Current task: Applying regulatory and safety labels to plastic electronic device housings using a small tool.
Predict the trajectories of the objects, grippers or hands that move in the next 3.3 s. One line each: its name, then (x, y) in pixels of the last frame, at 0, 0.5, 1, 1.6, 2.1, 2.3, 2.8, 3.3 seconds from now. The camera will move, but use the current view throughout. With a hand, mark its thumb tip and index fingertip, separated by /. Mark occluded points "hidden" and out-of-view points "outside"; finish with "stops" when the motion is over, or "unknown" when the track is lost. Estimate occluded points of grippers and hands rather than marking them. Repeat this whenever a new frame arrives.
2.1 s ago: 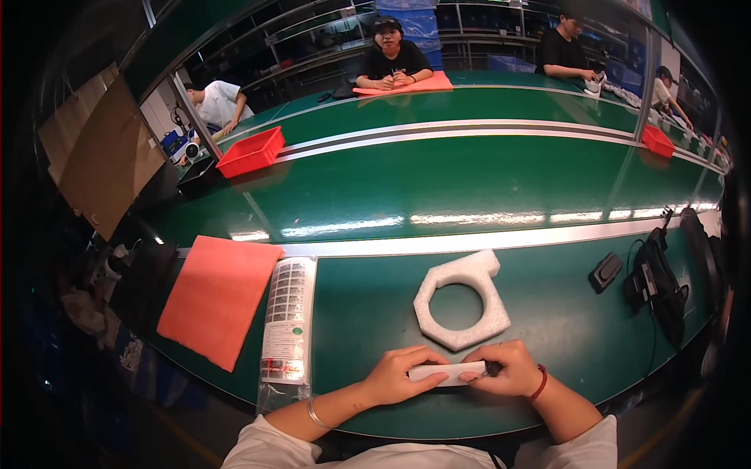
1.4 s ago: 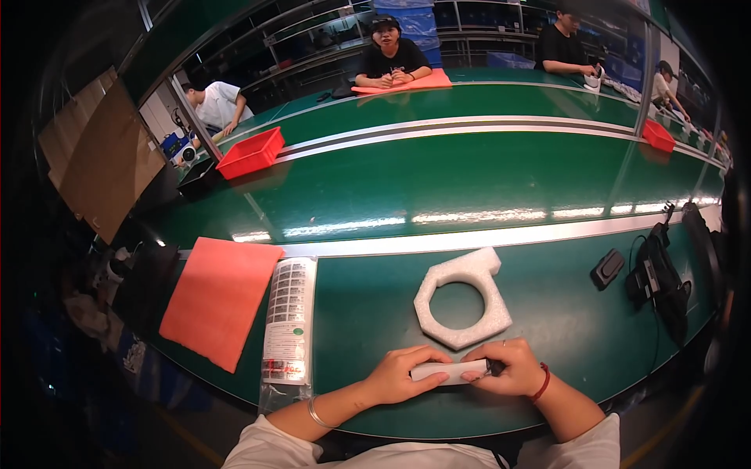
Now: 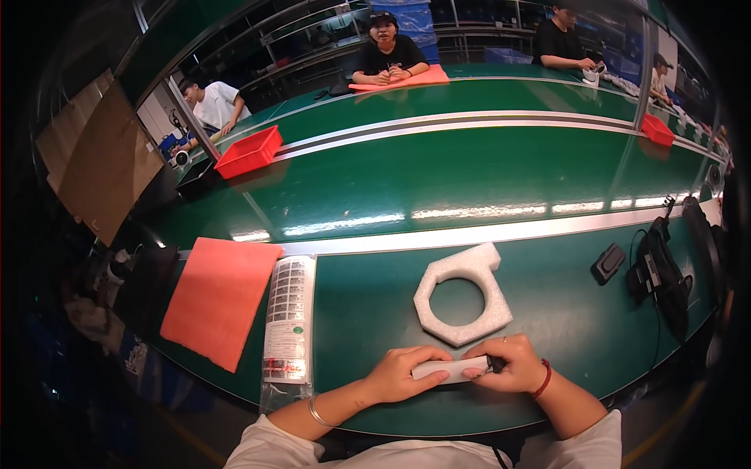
sheet of printed labels: (451, 371) (451, 370) (450, 370) (451, 366) (454, 355) (454, 342) (452, 359) (464, 352)
right hand: (466, 373)/(468, 359) (467, 374)/(468, 360) (467, 373)/(469, 359) (468, 367)/(468, 353) (470, 362)/(472, 345) (473, 355)/(474, 330) (471, 370)/(473, 349) (482, 354)/(490, 337)

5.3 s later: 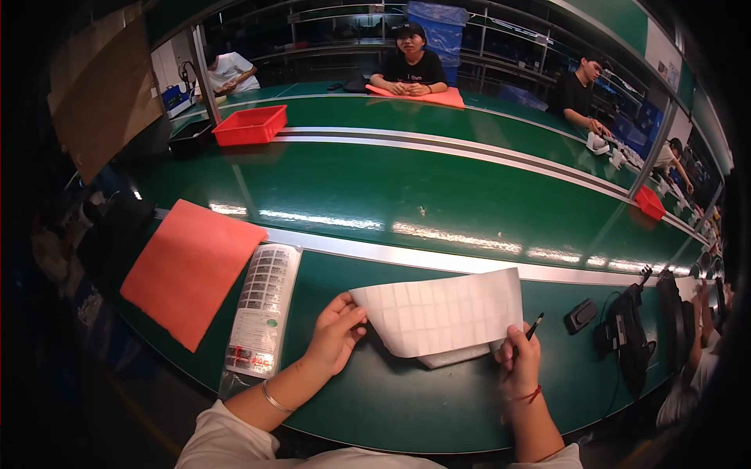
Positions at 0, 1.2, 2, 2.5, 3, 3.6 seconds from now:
sheet of printed labels: (440, 314) (420, 338) (413, 329) (420, 308) (454, 261) (438, 291)
black tweezers: (533, 328) (525, 330) (513, 339) (524, 356) (522, 347) (484, 353)
left hand: (362, 309)/(363, 296) (363, 320)/(363, 285) (353, 306)/(350, 282) (357, 311)/(358, 286) (380, 312)/(381, 301) (374, 321)/(373, 286)
right hand: (515, 326)/(509, 327) (494, 340)/(504, 315) (480, 350)/(487, 339) (491, 361)/(497, 356) (499, 339)/(517, 303) (470, 356)/(483, 317)

